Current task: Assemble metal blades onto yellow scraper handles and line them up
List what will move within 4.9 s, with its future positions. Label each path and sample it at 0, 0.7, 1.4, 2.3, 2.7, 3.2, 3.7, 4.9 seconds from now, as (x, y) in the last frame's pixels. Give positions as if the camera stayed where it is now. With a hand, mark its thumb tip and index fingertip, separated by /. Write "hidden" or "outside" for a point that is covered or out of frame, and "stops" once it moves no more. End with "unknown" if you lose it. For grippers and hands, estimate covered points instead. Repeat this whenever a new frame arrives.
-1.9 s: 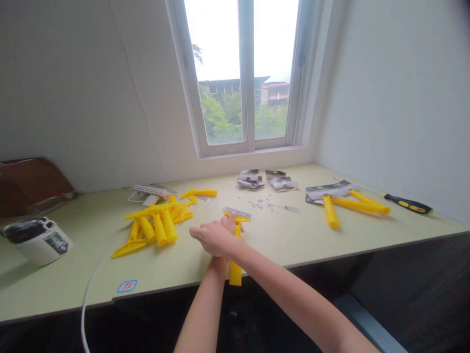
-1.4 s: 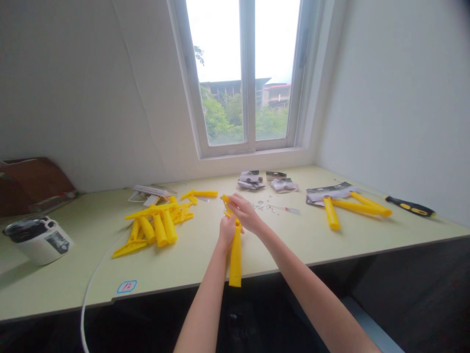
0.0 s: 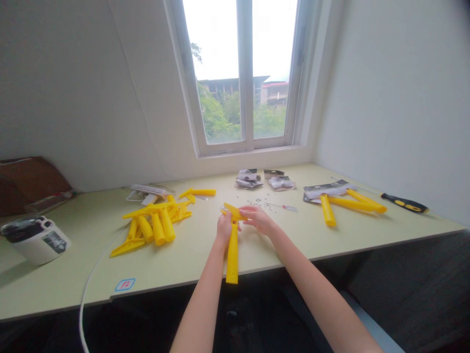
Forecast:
left hand: (232, 209)/(237, 218) (229, 212)/(237, 215) (221, 213)/(228, 216) (223, 209)/(229, 215) (236, 211)/(235, 210) (237, 211)/(239, 213) (235, 210)/(239, 216) (245, 219)/(247, 223)
right hand: (240, 212)/(237, 211) (240, 212)/(237, 212) (240, 214)/(237, 213) (239, 214)/(236, 212) (241, 212)/(239, 209) (241, 211)/(240, 210) (239, 213)/(240, 212) (243, 214)/(244, 218)

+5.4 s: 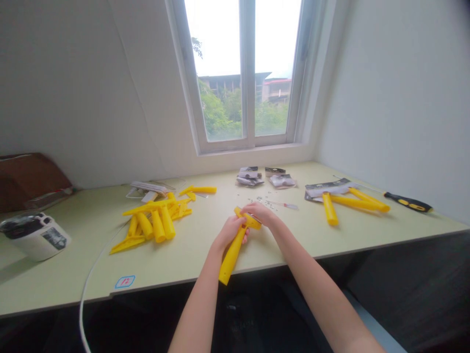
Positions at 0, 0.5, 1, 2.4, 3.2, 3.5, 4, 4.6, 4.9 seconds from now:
right hand: (243, 213)/(245, 215) (242, 212)/(245, 215) (256, 204)/(254, 207) (240, 212)/(238, 211) (239, 211)/(240, 209) (265, 202)/(262, 202) (275, 208)/(273, 208) (250, 219)/(249, 219) (250, 219)/(249, 218)

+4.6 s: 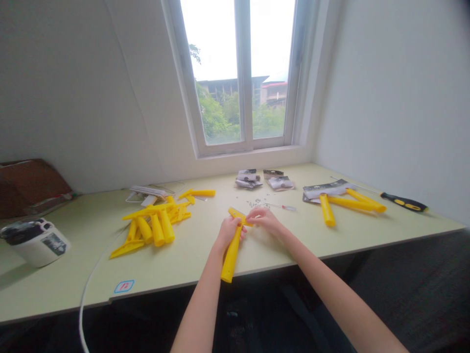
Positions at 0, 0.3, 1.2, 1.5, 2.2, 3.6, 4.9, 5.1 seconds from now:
yellow scraper handle with metal blade: (234, 246) (233, 246) (233, 245) (233, 247) (237, 241) (229, 239) (233, 233) (233, 233)
left hand: (241, 220)/(243, 222) (241, 220)/(243, 222) (240, 218)/(243, 221) (242, 218)/(246, 222) (240, 216)/(232, 208) stops
right hand: (249, 221)/(247, 222) (249, 222)/(248, 221) (253, 216)/(252, 220) (254, 219)/(258, 224) (258, 217)/(262, 220) (269, 200)/(264, 204) (269, 205)/(269, 207) (269, 205)/(268, 207)

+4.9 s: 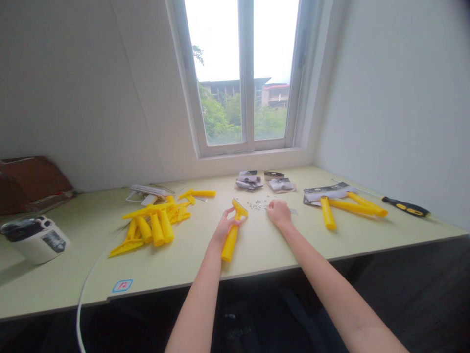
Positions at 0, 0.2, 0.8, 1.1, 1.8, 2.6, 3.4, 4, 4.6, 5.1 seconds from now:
small clear-handled screwdriver: (292, 211) (292, 211) (292, 211) (292, 211) (292, 211) (292, 211) (292, 211) (283, 209) stops
right hand: (269, 207)/(269, 209) (269, 207)/(269, 209) (269, 204)/(267, 204) (258, 204)/(258, 205) (245, 209)/(246, 208) (245, 208)/(245, 208) (259, 203)/(255, 203) (286, 208)/(284, 208) (285, 201)/(281, 205) (286, 202)/(286, 211)

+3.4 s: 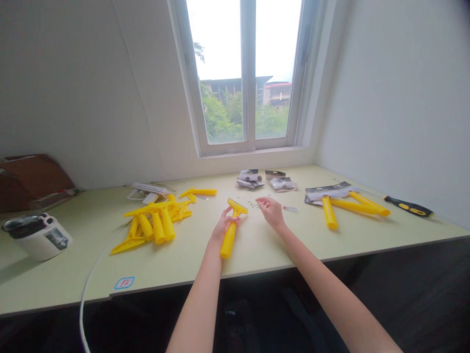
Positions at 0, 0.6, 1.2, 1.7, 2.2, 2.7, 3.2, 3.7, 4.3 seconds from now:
small clear-handled screwdriver: (287, 208) (285, 208) (285, 206) (286, 206) (291, 201) (284, 199) (288, 215) (284, 216) (263, 209)
right hand: (260, 202)/(256, 202) (287, 208)/(285, 208) (287, 201)/(282, 204) (287, 201)/(288, 211) (291, 197)/(292, 200) (284, 197)/(284, 196) (285, 200)/(288, 206) (283, 203)/(288, 211) (269, 201)/(268, 208)

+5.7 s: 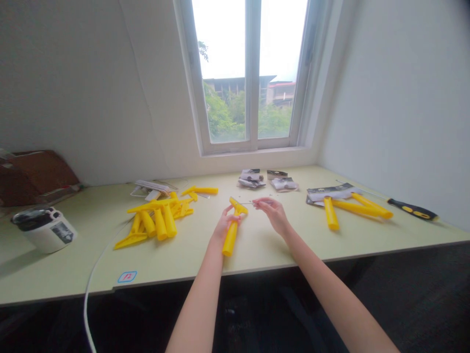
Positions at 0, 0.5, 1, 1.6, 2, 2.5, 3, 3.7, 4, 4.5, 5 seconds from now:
right hand: (260, 203)/(258, 201) (260, 203)/(257, 201) (259, 203)/(255, 201) (263, 201)/(261, 198) (266, 200)/(264, 197) (269, 200)/(264, 196) (269, 200)/(267, 194) (267, 200)/(266, 203) (268, 201)/(263, 200) (266, 201)/(266, 203) (265, 202)/(267, 205)

